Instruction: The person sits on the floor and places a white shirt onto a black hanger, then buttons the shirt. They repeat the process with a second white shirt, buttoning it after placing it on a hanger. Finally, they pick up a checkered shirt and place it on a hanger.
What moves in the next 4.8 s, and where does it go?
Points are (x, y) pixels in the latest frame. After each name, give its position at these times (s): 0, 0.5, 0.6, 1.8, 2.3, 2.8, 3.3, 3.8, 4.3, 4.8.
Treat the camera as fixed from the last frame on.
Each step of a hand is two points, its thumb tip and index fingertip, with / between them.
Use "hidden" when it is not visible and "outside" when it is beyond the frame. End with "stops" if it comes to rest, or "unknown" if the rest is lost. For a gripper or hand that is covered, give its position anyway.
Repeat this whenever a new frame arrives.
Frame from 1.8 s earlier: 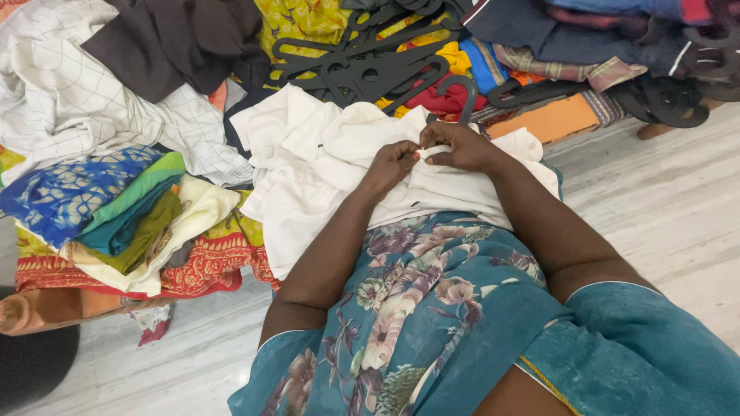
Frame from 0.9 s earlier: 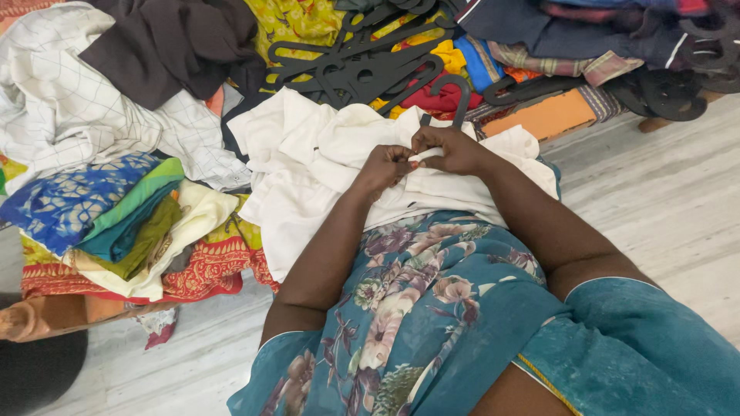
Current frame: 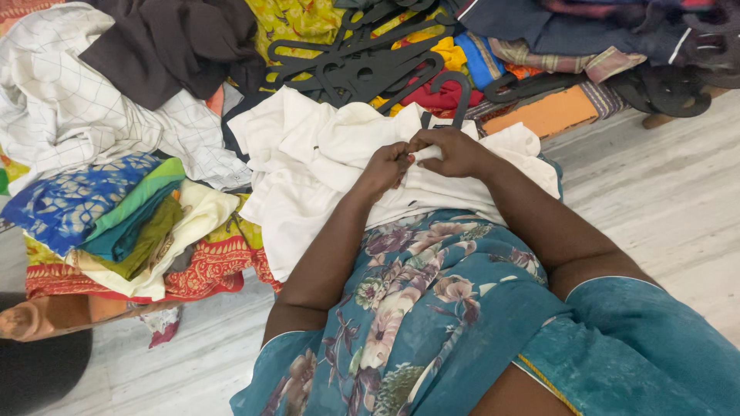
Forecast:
white shirt: (341, 162) (343, 162) (343, 162) outside (356, 77) outside outside outside outside outside
black plastic hanger: (461, 109) (461, 108) (461, 108) hidden outside outside outside outside stops
left hand: (413, 157)/(416, 162) (414, 155)/(416, 158) (415, 158)/(416, 157) (358, 158)/(328, 125) (379, 195)/(370, 175) (375, 199)/(365, 180) (373, 188)/(365, 175) stops

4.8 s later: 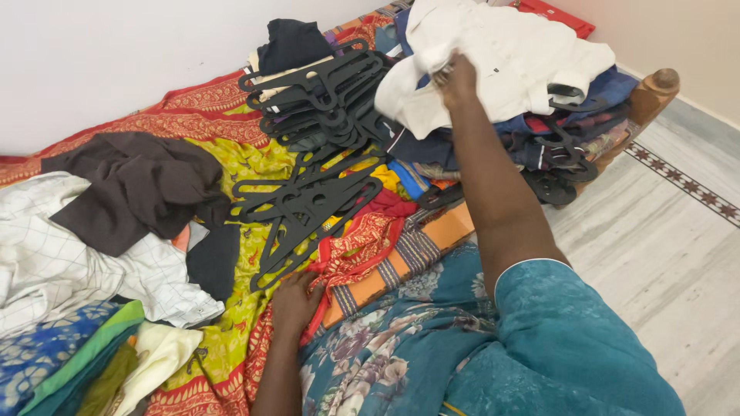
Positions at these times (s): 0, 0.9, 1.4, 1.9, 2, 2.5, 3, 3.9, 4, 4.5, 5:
white shirt: (497, 60) (479, 73) stops
folded blue floral and green cloth: (64, 347) (64, 347) (24, 368) (263, 245) (263, 246) (265, 252) (246, 234) (210, 262) (209, 263) (129, 299) (103, 315)
black plastic hanger: (312, 208) (309, 215) (313, 200) (309, 159) (309, 162) (318, 176) (321, 183) (312, 191) stops
left hand: (323, 283)/(315, 274) (258, 281)/(248, 272) (119, 331)/(104, 331) (341, 259)/(342, 247) (345, 255)/(342, 246) (337, 261)/(336, 244) (246, 230)/(264, 222) (282, 253)/(233, 237) (268, 252)/(228, 239) (122, 314)/(113, 310) (82, 313)/(43, 321)
right hand: (454, 53)/(446, 54) (350, 214)/(341, 210) (372, 187)/(360, 174) (372, 172)/(364, 160) (373, 173)/(365, 161) (375, 189)/(365, 174) (362, 201)/(362, 191) (358, 211)/(356, 203) (356, 211)/(356, 203) (354, 214)/(351, 205) (354, 217)/(352, 208)

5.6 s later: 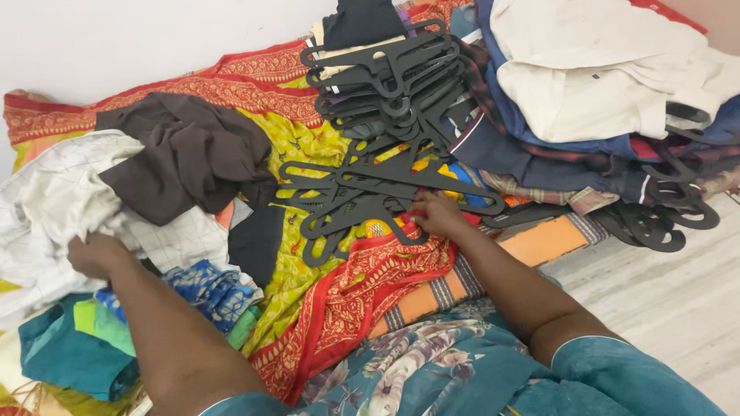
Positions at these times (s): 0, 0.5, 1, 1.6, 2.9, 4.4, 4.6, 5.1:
white checkered shirt: (87, 220) (349, 261) (363, 257) (313, 242) (477, 351) (313, 143) (358, 234) (338, 262)
left hand: (92, 231)/(93, 229) (355, 333)/(370, 314) (359, 332)/(375, 286) (314, 264)/(308, 238) (327, 308)/(327, 295) (22, 182)/(4, 158) (110, 244)/(97, 228) (250, 293)/(263, 260)
right hand: (413, 222)/(412, 212) (429, 173)/(421, 173) (413, 183)/(415, 183) (418, 178)/(417, 172) (718, 321)/(714, 320) (573, 36)/outside (548, 161)/(546, 130) (445, 292)/(444, 277)

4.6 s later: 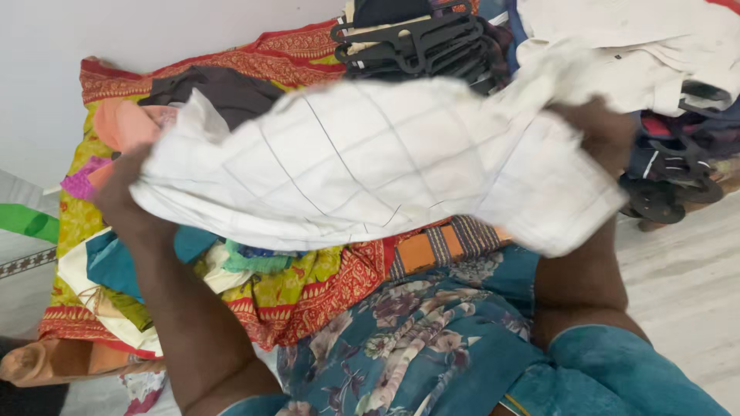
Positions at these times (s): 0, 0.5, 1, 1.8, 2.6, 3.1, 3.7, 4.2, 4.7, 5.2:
white checkered shirt: (364, 162) (346, 206) (334, 206) (337, 205) (339, 208) (340, 206) (341, 205) (336, 206) (338, 199) (340, 200)
black plastic hanger: (446, 158) (446, 158) (446, 158) (446, 158) (446, 158) (446, 158) (442, 153) (441, 150) (446, 141) (449, 139)
left hand: (159, 169)/(150, 154) (269, 241)/(284, 211) (401, 216)/(395, 220) (369, 214)/(370, 208) (392, 232)/(391, 223) (396, 236)/(395, 227) (386, 226)/(384, 218) (372, 222)/(373, 218) (384, 220)/(382, 218) (386, 230)/(383, 220)
right hand: (557, 135)/(557, 104) (448, 261)/(449, 248) (425, 229)/(427, 218) (448, 202)/(447, 184) (453, 190)/(455, 186) (460, 202)/(454, 185) (457, 166)/(459, 151) (474, 161)/(478, 137) (483, 153)/(479, 145) (484, 158)/(484, 146)

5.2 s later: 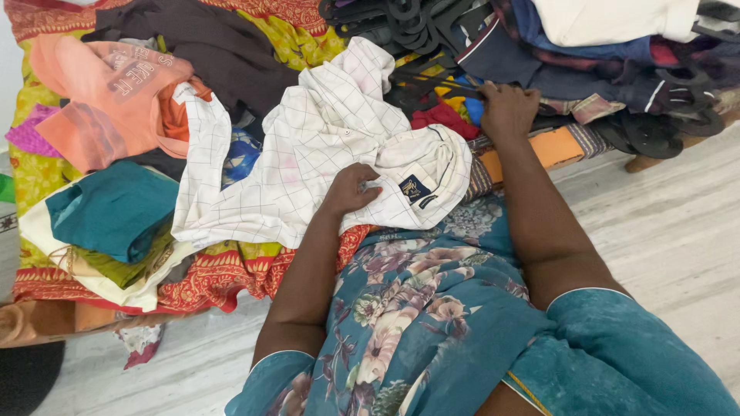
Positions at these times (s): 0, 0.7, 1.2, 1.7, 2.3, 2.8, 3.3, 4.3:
black plastic hanger: (445, 83) (590, 52) (494, 172) (396, 174) (416, 155) (406, 165) (413, 169) (372, 181)
left hand: (378, 190)/(375, 179) (378, 188)/(376, 179) (355, 184)/(362, 176) (294, 219)/(303, 218) (309, 223)/(312, 218) (303, 236)/(309, 229) (304, 243)/(304, 236) (283, 198)/(284, 204)
right hand: (484, 104)/(485, 90) (512, 81)/(511, 76) (412, 172)/(407, 170) (416, 169)/(420, 158) (409, 167)/(404, 156) (416, 171)/(408, 159) (407, 178)/(397, 168) (409, 182)/(398, 169)

